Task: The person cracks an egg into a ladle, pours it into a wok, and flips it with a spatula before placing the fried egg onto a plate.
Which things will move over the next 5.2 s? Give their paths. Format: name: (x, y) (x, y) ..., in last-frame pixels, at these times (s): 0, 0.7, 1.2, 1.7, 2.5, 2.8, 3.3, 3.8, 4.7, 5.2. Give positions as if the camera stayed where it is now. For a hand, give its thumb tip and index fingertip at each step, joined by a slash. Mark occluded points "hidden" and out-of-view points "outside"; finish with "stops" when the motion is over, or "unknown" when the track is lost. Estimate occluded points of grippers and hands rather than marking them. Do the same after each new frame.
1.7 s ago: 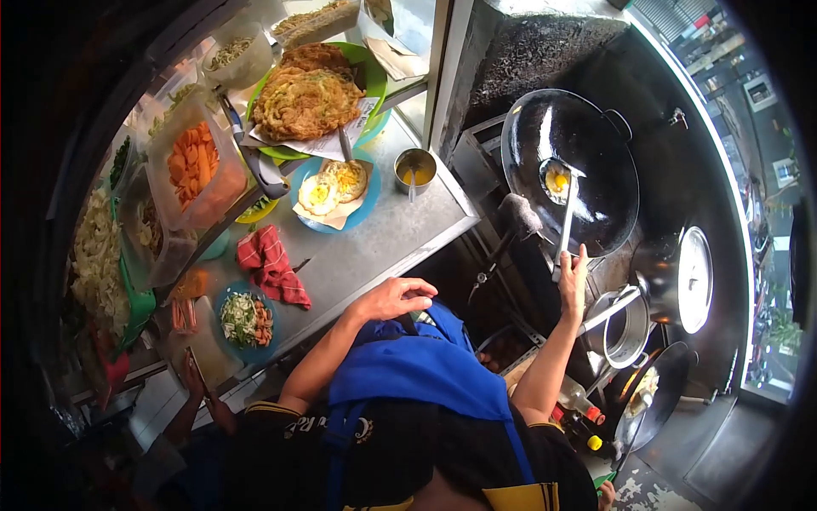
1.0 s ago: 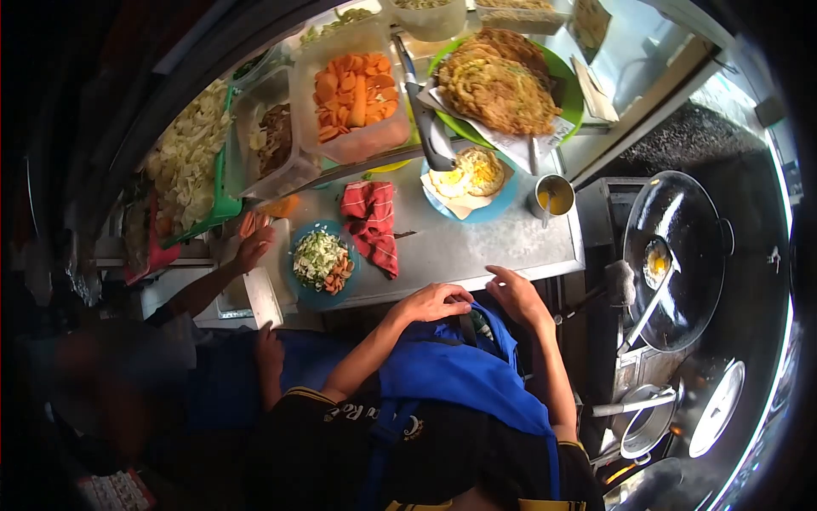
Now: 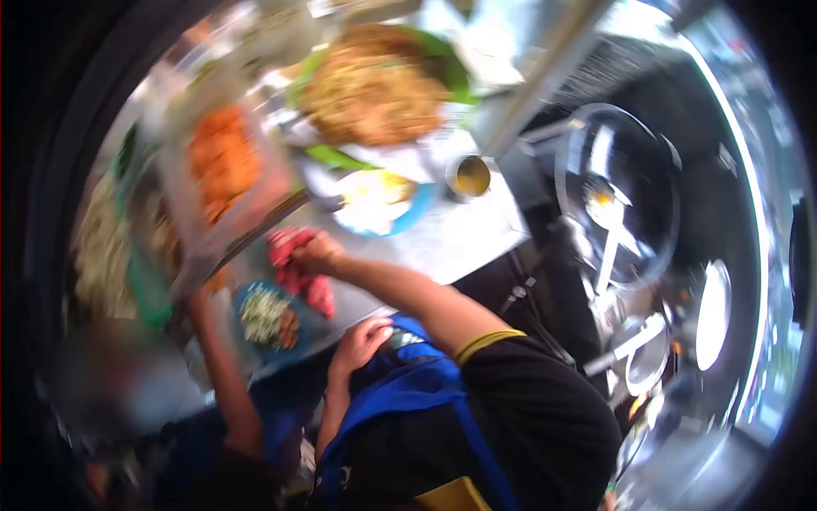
long metal spatula: (611, 245) (611, 245) (611, 245) (611, 245) (617, 251) (623, 251) (624, 251) (637, 293) (638, 302) (650, 411)
left hand: (388, 332)/(389, 326) (396, 330)/(388, 323) (222, 298)/(212, 288) (292, 300)/(287, 291) (461, 317)/(465, 306) (465, 313)/(468, 302) (472, 316)/(474, 305) (472, 313)/(473, 303) (477, 316)/(478, 309) (488, 313)/(490, 303)
right hand: (303, 265)/(303, 261) (292, 268)/(294, 260) (300, 266)/(299, 256) (370, 299)/(356, 270) (601, 284)/(617, 265) (616, 285)/(625, 265) (616, 283)/(626, 265) (626, 346)/(641, 327) (624, 352)/(643, 337) (617, 444)/(626, 431)

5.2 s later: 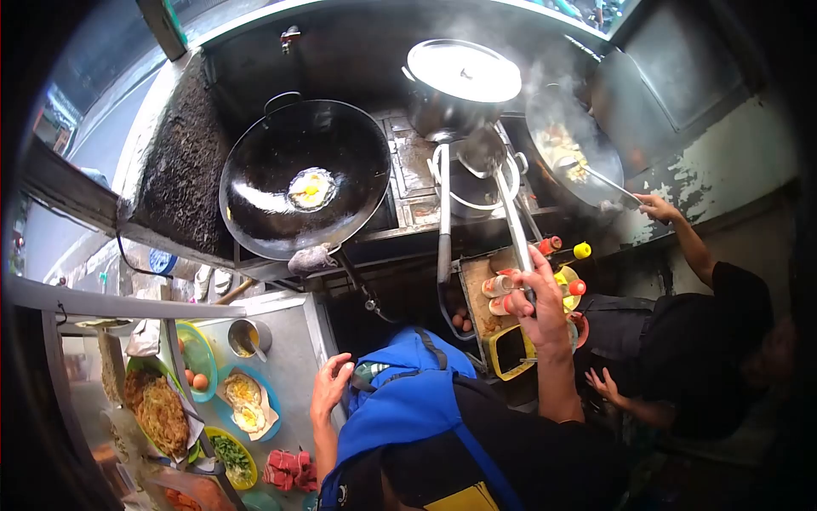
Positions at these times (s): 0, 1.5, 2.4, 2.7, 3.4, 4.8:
long metal spatula: (509, 211) (418, 213) (351, 221) (341, 236) (330, 216) (337, 180)
fried egg: (310, 189) (310, 189) (310, 189) (305, 192) (300, 193) (285, 209)
left hand: (351, 367)/(349, 357) (353, 376)/(349, 365) (349, 383)/(344, 372) (350, 385)/(345, 373) stops
right hand: (526, 274)/(525, 246) (485, 262)/(463, 235) (410, 261)/(397, 232) (406, 257)/(384, 232) (393, 233)/(371, 214) (399, 204)/(389, 180)

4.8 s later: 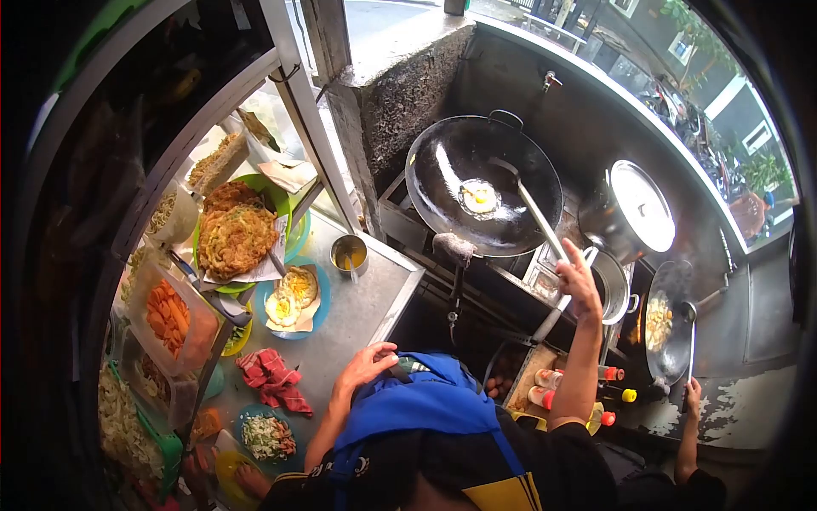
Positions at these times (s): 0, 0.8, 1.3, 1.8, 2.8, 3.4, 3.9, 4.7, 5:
long metal spatula: (536, 213) (520, 223) (519, 214) (518, 219) (499, 207) (512, 214) (522, 220) (523, 220) (510, 211)
right hand: (559, 264)/(561, 242) (559, 222)/(548, 210) (554, 217)/(544, 204) (551, 216)/(542, 206) (527, 213)/(523, 205) (540, 219)/(535, 214) (551, 220)/(545, 213) (552, 220)/(546, 211) (537, 220)/(532, 212)

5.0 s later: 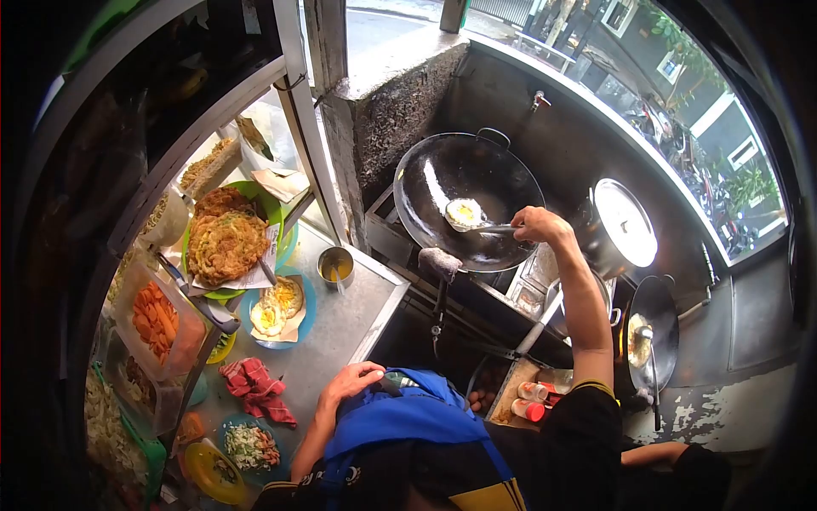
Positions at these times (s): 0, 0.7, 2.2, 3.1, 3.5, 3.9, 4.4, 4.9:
long metal spatula: (495, 227) (512, 247) (492, 238) (493, 246) (491, 247) (493, 247) (506, 245) (501, 233)
left hand: (380, 376)/(383, 371) (427, 350)/(419, 338) (408, 353)/(407, 356) (438, 333)/(427, 324) (437, 335)/(433, 328) (437, 333)/(432, 328) (436, 337)/(427, 327) (422, 349)/(414, 341)
right hand: (522, 236)/(517, 228) (547, 249)/(541, 239) (532, 237)/(526, 227) (534, 254)/(530, 241) (533, 251)/(529, 238) (536, 255)/(531, 241) (547, 249)/(542, 237) (536, 237)/(530, 226)

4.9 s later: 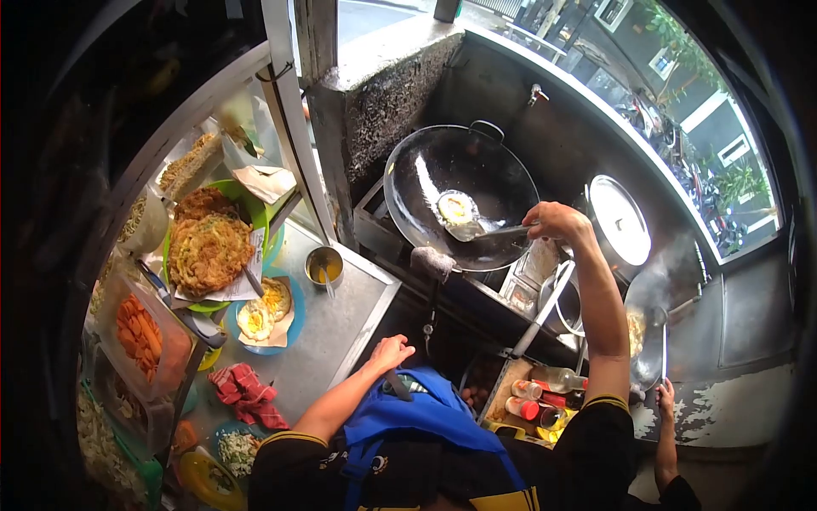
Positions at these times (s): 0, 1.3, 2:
long metal spatula: (498, 233) (497, 224) (477, 213)
fried egg: (456, 208) (455, 202) (449, 173)
left hand: (414, 349)/(406, 341) (399, 345)/(393, 338) (372, 335)/(366, 325)
right hand: (534, 238)/(527, 225) (533, 234)/(524, 221) (490, 245)/(495, 228)

